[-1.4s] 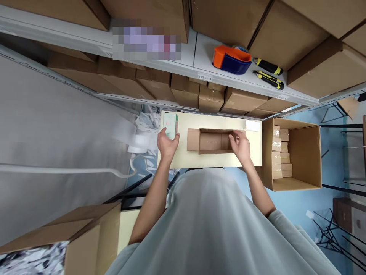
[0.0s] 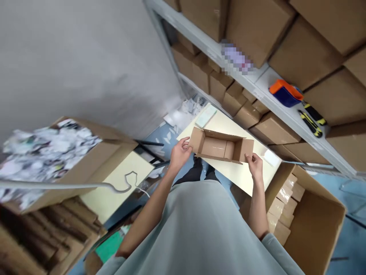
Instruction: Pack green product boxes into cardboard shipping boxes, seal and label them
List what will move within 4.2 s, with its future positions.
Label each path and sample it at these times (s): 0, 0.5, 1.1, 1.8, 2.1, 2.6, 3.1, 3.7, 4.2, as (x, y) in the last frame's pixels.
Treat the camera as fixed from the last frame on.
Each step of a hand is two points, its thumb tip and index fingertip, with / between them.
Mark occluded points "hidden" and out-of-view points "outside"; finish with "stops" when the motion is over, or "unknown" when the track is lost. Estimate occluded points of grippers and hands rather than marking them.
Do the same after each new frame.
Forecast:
small brown cardboard shipping box: (221, 147) (145, 167) (99, 189) (102, 191) stops
small crumpled white paper: hidden hidden hidden (67, 135) (59, 140) (42, 151) (21, 164) (60, 189) (60, 189)
left hand: (192, 146)/(190, 138) (106, 198)/(104, 189) (64, 227)/(64, 219) outside (29, 141)/outside (10, 149)/(6, 136) outside outside outside
right hand: (246, 153)/(246, 157) (163, 158)/(171, 157) (96, 178)/(118, 173) (74, 139)/(64, 125) (73, 138)/(56, 125) (68, 142)/(44, 126) (42, 164)/(2, 151) outside outside/(13, 196)

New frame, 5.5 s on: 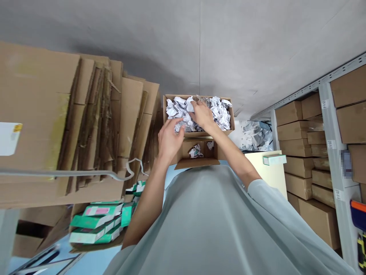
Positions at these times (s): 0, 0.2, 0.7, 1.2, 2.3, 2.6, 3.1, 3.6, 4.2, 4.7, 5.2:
small brown cardboard shipping box: (197, 152) (197, 152) (197, 152) (197, 151) (271, 198) (271, 199) (283, 205) (280, 207) stops
green product box: (274, 160) (274, 160) (274, 160) (274, 160) (274, 160) (274, 160) (274, 160) (274, 160) (297, 172) (313, 218) (291, 210)
small crumpled white paper: (210, 145) (210, 145) (210, 146) (210, 147) (294, 217) (294, 221) (309, 222) hidden hidden hidden hidden
crumpled paper with green print: (196, 151) (196, 151) (196, 151) (195, 152) (281, 203) (283, 205) (298, 209) (303, 210) (310, 211) hidden hidden
crumpled white paper ball: (190, 105) (195, 105) (202, 151) (206, 151) (284, 207) (285, 210) (300, 214) (306, 215) (314, 217) hidden hidden
left hand: (183, 126)/(185, 121) (179, 129)/(180, 123) (169, 154)/(166, 147) (176, 155)/(174, 153) (269, 186)/(267, 183) (273, 187)/(271, 185) (275, 171)/(273, 161) (269, 166)/(269, 155) (288, 177)/(293, 166) (299, 208)/(312, 207) (288, 203)/(284, 190)
right hand: (190, 112)/(191, 102) (192, 110)/(194, 100) (204, 153)/(206, 141) (219, 152)/(221, 155) (289, 224)/(281, 225) (288, 227)/(280, 225) (310, 222)/(308, 221) (307, 195)/(303, 192) (328, 217)/(323, 212) (331, 241)/(321, 231) (296, 230)/(292, 222)

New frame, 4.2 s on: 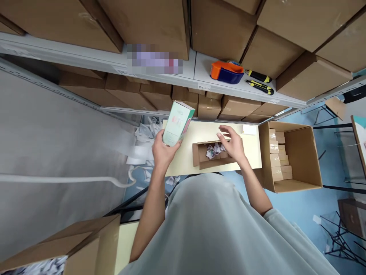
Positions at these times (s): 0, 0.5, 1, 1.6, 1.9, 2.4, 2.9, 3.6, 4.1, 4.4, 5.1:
small brown cardboard shipping box: (213, 154) (213, 154) (213, 154) (213, 154) (213, 154) (218, 154) (208, 159) (136, 264) outside outside outside
green product box: (178, 124) (224, 140) (220, 149) (217, 150) (217, 154) (218, 155) (209, 159) (142, 258) outside outside outside
left hand: (181, 142)/(168, 130) (211, 153)/(212, 138) (209, 155)/(200, 146) (209, 154)/(207, 146) (206, 154)/(205, 148) (196, 157)/(190, 154) (181, 174)/(174, 173) outside outside outside outside
right hand: (218, 133)/(218, 127) (243, 138)/(238, 133) (236, 153)/(233, 147) (227, 155)/(227, 148) (230, 151)/(228, 146) (241, 148)/(242, 149) (234, 145)/(234, 147) (144, 230)/(157, 217) (108, 269)/(119, 255) (100, 273)/(108, 261) outside

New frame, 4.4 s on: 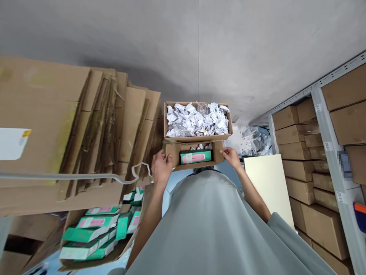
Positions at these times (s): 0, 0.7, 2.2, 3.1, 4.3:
crumpled white paper wad: hidden hidden (197, 121) (206, 141) (200, 157)
left hand: (169, 154)/(164, 149) (191, 125)/(188, 118) (184, 134)/(185, 129) (182, 140)/(184, 136) (169, 161)/(166, 155)
right hand: (221, 150)/(222, 151) (203, 125)/(201, 120) (194, 124)/(195, 117) (206, 140)/(206, 134) (221, 158)/(222, 161)

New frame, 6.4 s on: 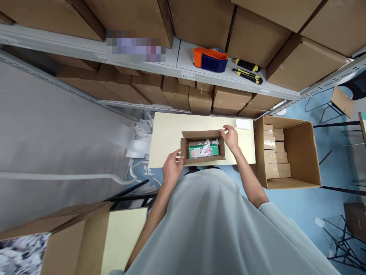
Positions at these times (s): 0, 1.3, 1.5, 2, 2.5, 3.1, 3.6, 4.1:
left hand: (182, 156)/(181, 150) (191, 153)/(191, 147) (191, 154)/(192, 147) (190, 152)/(192, 146) (190, 150)/(191, 143) (187, 144)/(188, 142) (194, 110)/(194, 105) (202, 70)/(204, 63)
right hand: (220, 129)/(221, 127) (219, 149)/(218, 144) (219, 149)/(218, 144) (220, 149)/(218, 144) (219, 148)/(218, 143) (218, 146)/(215, 143) (215, 110)/(217, 102) (208, 66)/(212, 57)

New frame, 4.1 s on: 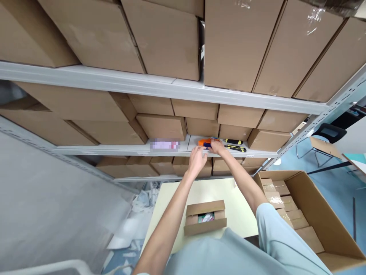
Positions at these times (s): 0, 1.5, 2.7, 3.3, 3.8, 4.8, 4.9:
orange and blue tape dispenser: (206, 144) (212, 195) (211, 211) (208, 216) (205, 222) (215, 209) (215, 209)
left hand: (205, 153)/(207, 148) (210, 207)/(208, 202) (200, 210)/(202, 208) (196, 210)/(196, 212) (191, 218)/(191, 220) (185, 216)/(183, 221) (185, 215)/(183, 219)
right hand: (209, 148)/(211, 142) (210, 202)/(207, 200) (213, 225)/(218, 223) (211, 228)/(217, 226) (203, 231)/(210, 227) (213, 217)/(226, 214) (212, 216)/(225, 214)

